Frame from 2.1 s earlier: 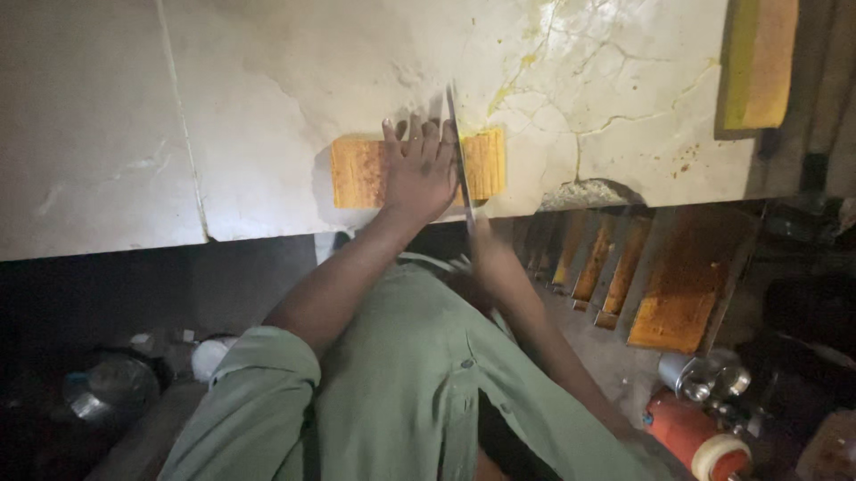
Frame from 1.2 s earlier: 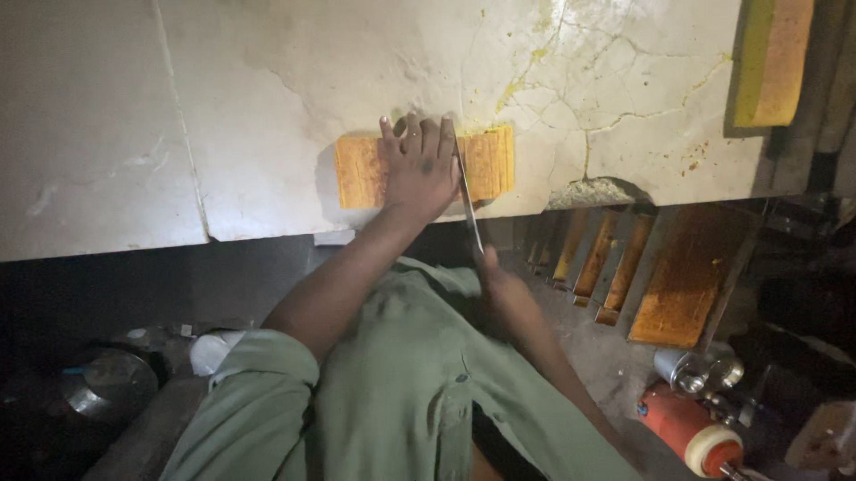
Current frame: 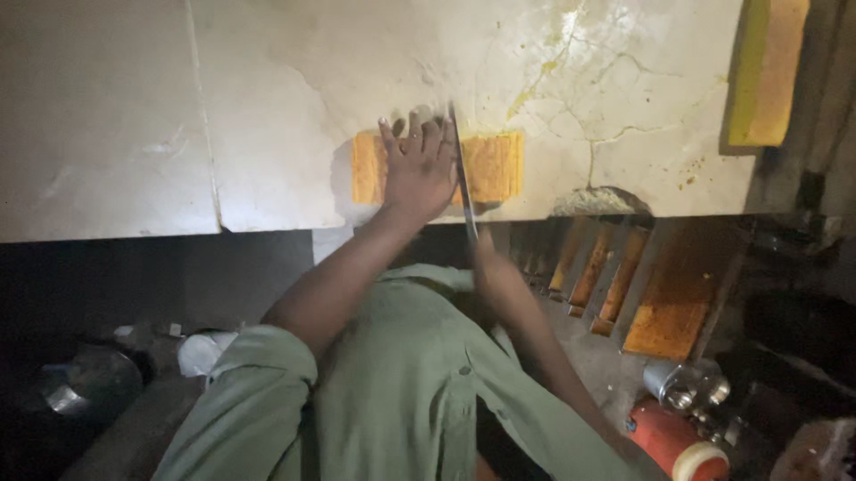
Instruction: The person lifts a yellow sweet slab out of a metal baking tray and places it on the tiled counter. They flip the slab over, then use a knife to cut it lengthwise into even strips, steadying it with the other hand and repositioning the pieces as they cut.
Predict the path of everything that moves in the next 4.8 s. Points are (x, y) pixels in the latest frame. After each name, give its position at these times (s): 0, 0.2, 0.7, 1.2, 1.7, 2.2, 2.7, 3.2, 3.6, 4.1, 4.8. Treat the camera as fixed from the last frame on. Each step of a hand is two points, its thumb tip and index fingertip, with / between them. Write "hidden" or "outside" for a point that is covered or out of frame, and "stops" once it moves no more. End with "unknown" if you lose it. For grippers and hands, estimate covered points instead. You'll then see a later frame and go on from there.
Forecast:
long knife: (464, 190) (462, 200) (461, 205) (444, 117) (448, 149) (446, 206) (441, 196) (425, 124) (431, 203) (426, 172) (418, 186)
left hand: (454, 162)/(445, 119) (451, 166)/(442, 123) (445, 165)/(436, 120) (441, 155)/(433, 111) (439, 159)/(430, 112) (434, 163)/(423, 120) (429, 163)/(419, 119) (422, 153)/(410, 105) (419, 160)/(408, 116) (416, 162)/(408, 113) (407, 164)/(399, 115)
right hand: (457, 282)/(480, 231) (462, 294)/(477, 246) (463, 283)/(474, 251) (442, 213)/(457, 180) (453, 248)/(472, 207) (450, 294)/(457, 257) (427, 284)/(459, 226) (416, 208)/(432, 166) (438, 295)/(449, 254) (429, 264)/(446, 221) (412, 289)/(440, 224)

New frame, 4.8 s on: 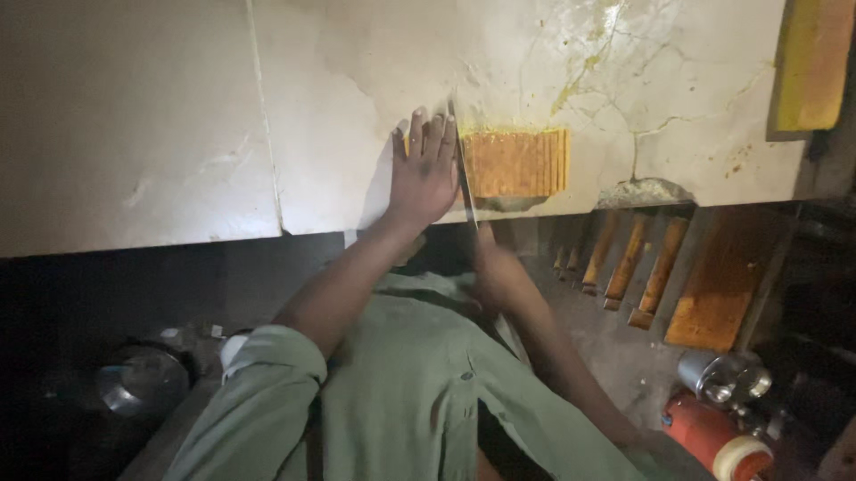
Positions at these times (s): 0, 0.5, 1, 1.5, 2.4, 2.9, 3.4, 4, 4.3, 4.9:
long knife: (465, 184) (454, 125) (455, 169) (465, 222) (445, 161) (453, 215) (434, 178) (419, 119) (431, 206) (465, 152)
left hand: (454, 163)/(447, 117) (447, 161)/(440, 113) (448, 164)/(437, 119) (442, 167)/(434, 122) (435, 164)/(425, 116) (432, 168)/(422, 119) (424, 164)/(416, 118) (413, 157)/(402, 112) (414, 164)/(406, 119) (401, 160)/(381, 137)
right hand: (463, 284)/(487, 220) (453, 213)/(470, 162) (459, 256)/(478, 219) (456, 301)/(485, 277) (449, 244)/(459, 214) (462, 296)/(468, 265) (429, 275)/(455, 215) (420, 207)/(435, 157) (415, 303)/(442, 268) (456, 248)/(469, 207)

